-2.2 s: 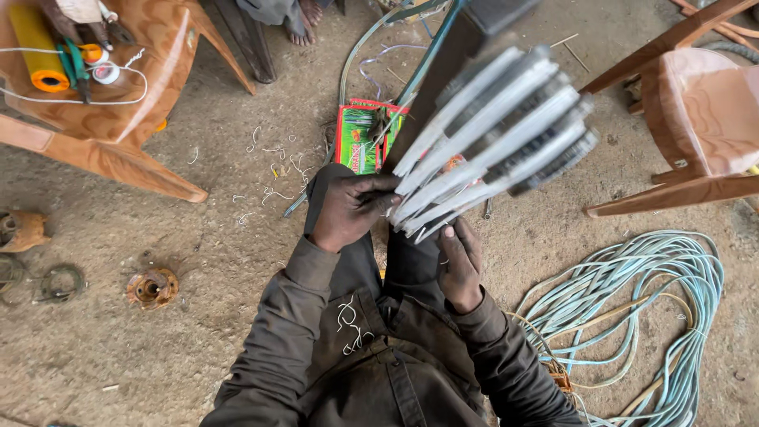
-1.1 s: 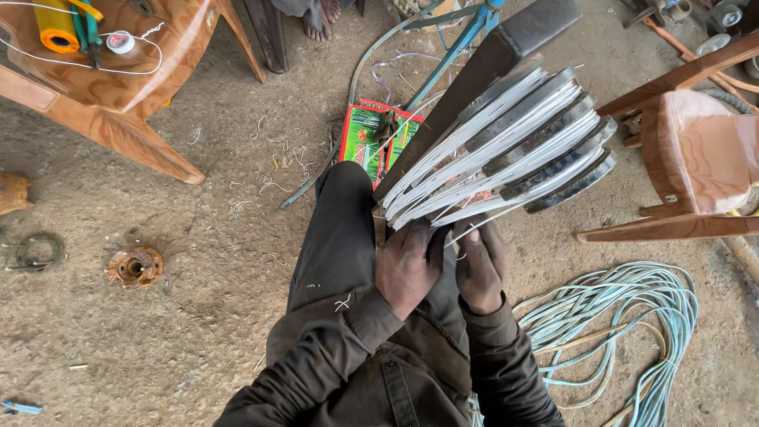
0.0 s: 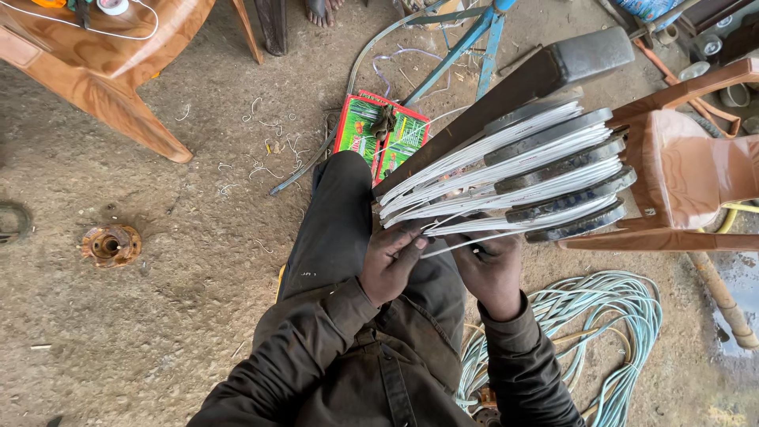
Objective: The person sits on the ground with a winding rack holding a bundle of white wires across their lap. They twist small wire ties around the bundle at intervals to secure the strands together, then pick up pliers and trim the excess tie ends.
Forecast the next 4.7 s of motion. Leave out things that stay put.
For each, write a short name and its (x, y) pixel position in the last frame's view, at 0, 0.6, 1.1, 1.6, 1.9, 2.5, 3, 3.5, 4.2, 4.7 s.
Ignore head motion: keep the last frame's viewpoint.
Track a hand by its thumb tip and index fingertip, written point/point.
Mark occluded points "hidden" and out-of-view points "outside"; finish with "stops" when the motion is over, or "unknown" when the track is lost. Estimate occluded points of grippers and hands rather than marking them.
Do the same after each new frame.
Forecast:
metal winding rack with white wire coils: (510, 164) (502, 168) (500, 170) (494, 171) (493, 168) (482, 158) (483, 163) (489, 164) (497, 148) (501, 164)
short white wire tie: (434, 227) (415, 234) (420, 236) (422, 236) (422, 235) (418, 226) (417, 229) (420, 229) (434, 215) (436, 229)
left hand: (423, 239)/(430, 221) (403, 235)/(419, 227) (406, 242)/(419, 228) (422, 248)/(424, 229) (432, 243)/(426, 229) (416, 238)/(422, 224) (414, 241)/(421, 226) (420, 244)/(426, 224) (430, 229)/(433, 213) (428, 239)/(428, 226)
right hand: (449, 231)/(448, 225) (457, 240)/(448, 227) (457, 239)/(456, 221) (437, 249)/(437, 255) (419, 268)/(424, 262) (434, 239)/(435, 232) (432, 240)/(433, 238) (432, 246)/(432, 240) (440, 230)/(437, 221) (440, 248)/(440, 241)

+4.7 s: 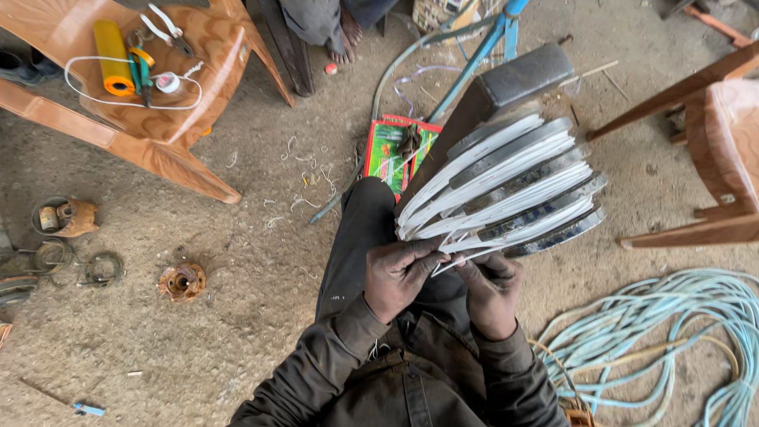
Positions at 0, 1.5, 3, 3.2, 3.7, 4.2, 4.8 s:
metal winding rack with white wire coils: (498, 172) (482, 186) (526, 197) stops
short white wire tie: (446, 243) (431, 256) (453, 250) stops
left hand: (441, 253)/(440, 241) (429, 267)/(433, 250) (363, 276)/(365, 266) (366, 274)/(367, 265) (393, 293)/(401, 269) (398, 291)/(409, 273) (397, 296)/(409, 280)
right hand: (459, 261)/(458, 254) (438, 283)/(445, 292) (382, 326)/(369, 313) (378, 324)/(372, 309) (413, 303)/(419, 297) (417, 305)/(417, 304) (415, 295)/(418, 293)

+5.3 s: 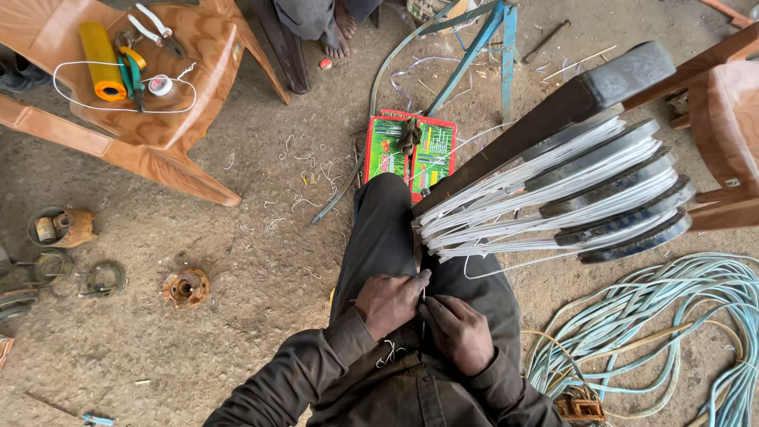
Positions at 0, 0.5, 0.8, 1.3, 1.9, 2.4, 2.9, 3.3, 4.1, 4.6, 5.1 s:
metal winding rack with white wire coils: (563, 178) (563, 178) (563, 178) (584, 187) (583, 182) (580, 183) (581, 187) (578, 185) (571, 191) stops
short white wire tie: (423, 292) (433, 289) (446, 265) (448, 258) (464, 255) (464, 256) (470, 255) (475, 255) (458, 256) stops
left hand: (422, 289)/(428, 272) (437, 280)/(421, 289) (435, 267)/(431, 256) (435, 269)/(445, 236) (445, 260)/(465, 232) (455, 247)/(472, 231) (464, 252)/(464, 237) (469, 245)/(458, 238) (448, 251)/(457, 237) (446, 254)/(455, 242) (455, 250)/(470, 227)
right hand: (426, 313)/(426, 299) (435, 307)/(434, 301) (447, 285)/(449, 280) (452, 265)/(454, 263) (470, 267)/(467, 278) (473, 267)/(469, 283) (456, 267)/(455, 269) (457, 276)/(459, 264) (461, 263)/(461, 263) (465, 265)/(460, 260) (463, 265)/(466, 254)

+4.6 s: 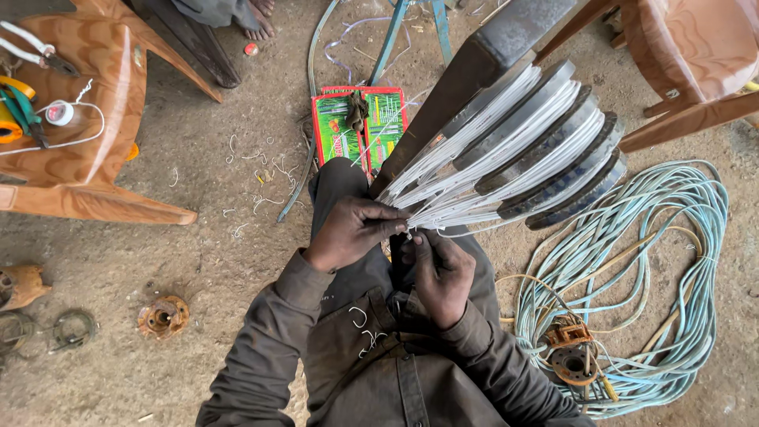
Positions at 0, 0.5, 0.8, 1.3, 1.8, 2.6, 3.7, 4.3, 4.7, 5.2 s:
metal winding rack with white wire coils: (504, 142) (499, 139) (500, 129) (511, 134) (519, 142) (531, 145) (521, 158) (535, 137) (525, 114) (471, 60)
short white wire tie: hidden hidden hidden hidden hidden hidden hidden (398, 291) (679, 200) outside
left hand: (401, 229)/(408, 214) (408, 224)/(418, 197) (405, 219)/(424, 196) (407, 220)/(408, 205) (415, 252)/(410, 215) (397, 225)/(409, 212) (406, 235)/(414, 215) (381, 205)/(380, 196) (403, 209)/(392, 189) (443, 171)/(440, 151)
right hand: (420, 236)/(415, 232) (418, 237)/(419, 226) (417, 234)/(417, 218) (416, 234)/(417, 221) (418, 260)/(416, 228) (410, 252)/(406, 232) (389, 296)/(392, 287) (410, 299)/(407, 289) (682, 167)/(674, 154) outside

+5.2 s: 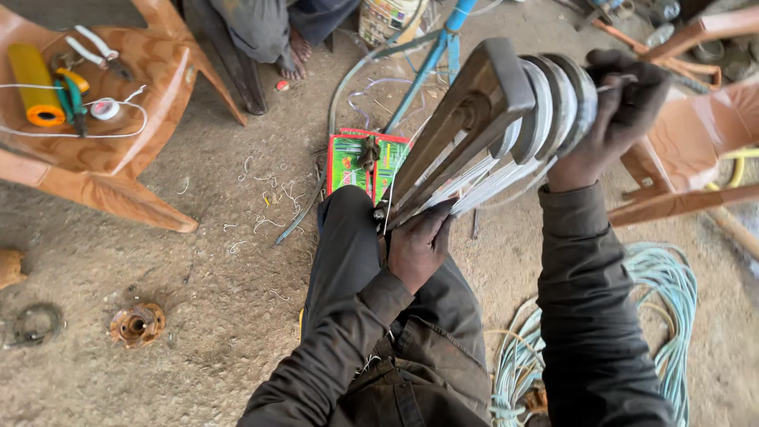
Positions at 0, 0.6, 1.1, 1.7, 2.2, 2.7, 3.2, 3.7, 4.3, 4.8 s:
metal winding rack with white wire coils: (486, 130) (505, 163) (503, 158) (499, 155) (498, 162) (508, 158) (507, 149) (504, 149) (480, 158) (461, 157)
short white wire tie: (614, 83) (486, 281) (451, 273) (455, 274) (451, 255) (444, 243) (444, 234) (443, 235) (437, 244) (431, 247)
left hand: (454, 217)/(454, 199) (453, 271)/(446, 244) (448, 282)/(453, 260) (454, 272)/(447, 265) (435, 272)/(427, 233) (426, 265)/(433, 227) (431, 246)/(435, 220) (435, 236)/(444, 223) (434, 248)/(438, 235) (429, 249)/(427, 239)
right hand: (623, 79)/(648, 57) (493, 286)/(494, 278) (464, 284)/(465, 272) (458, 296)/(453, 283) (453, 267)/(459, 267) (443, 250)/(451, 257) (453, 244)/(454, 237) (454, 245)/(458, 240) (447, 251)/(449, 246) (428, 260)/(434, 253)

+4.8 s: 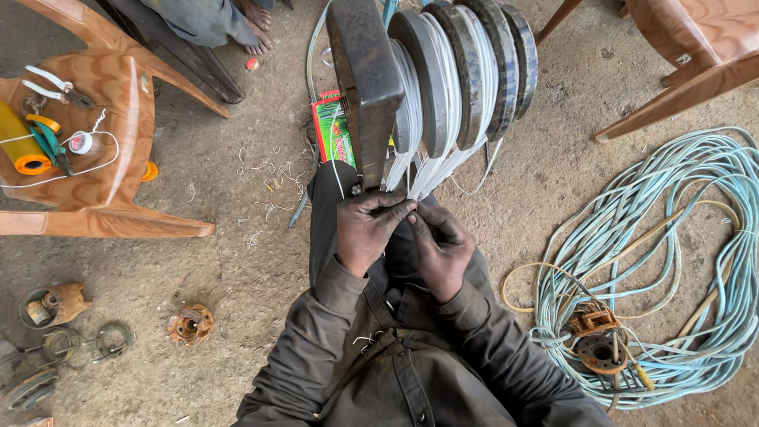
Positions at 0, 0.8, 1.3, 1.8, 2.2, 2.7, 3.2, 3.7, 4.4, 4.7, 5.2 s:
metal winding rack with white wire coils: (421, 95) (417, 89) (394, 94) (389, 101) (391, 106) (428, 95) (427, 95) (429, 99) (442, 93) (460, 81) (460, 81)
short white wire tie: (413, 203) (410, 197) (401, 193) (399, 199) (407, 200) (416, 201) (415, 204) (414, 203) (413, 200) hidden hidden
left hand: (409, 205)/(406, 196) (404, 201)/(400, 193) (399, 196)/(404, 177) (393, 200)/(397, 189) (397, 200)/(395, 189) (406, 203)/(404, 190) (405, 205)/(405, 192) (404, 205)/(405, 192) (408, 226)/(406, 194) (372, 233)/(377, 221) (320, 299)/(322, 288)
right hand: (412, 217)/(417, 208) (423, 200)/(440, 195) (410, 191)/(425, 186) (411, 198)/(431, 198) (407, 208)/(421, 215) (429, 214)/(431, 200) (421, 222)/(427, 201) (427, 222)/(433, 201) (429, 222)/(429, 204) (445, 227)/(442, 218) (367, 349)/(361, 338)

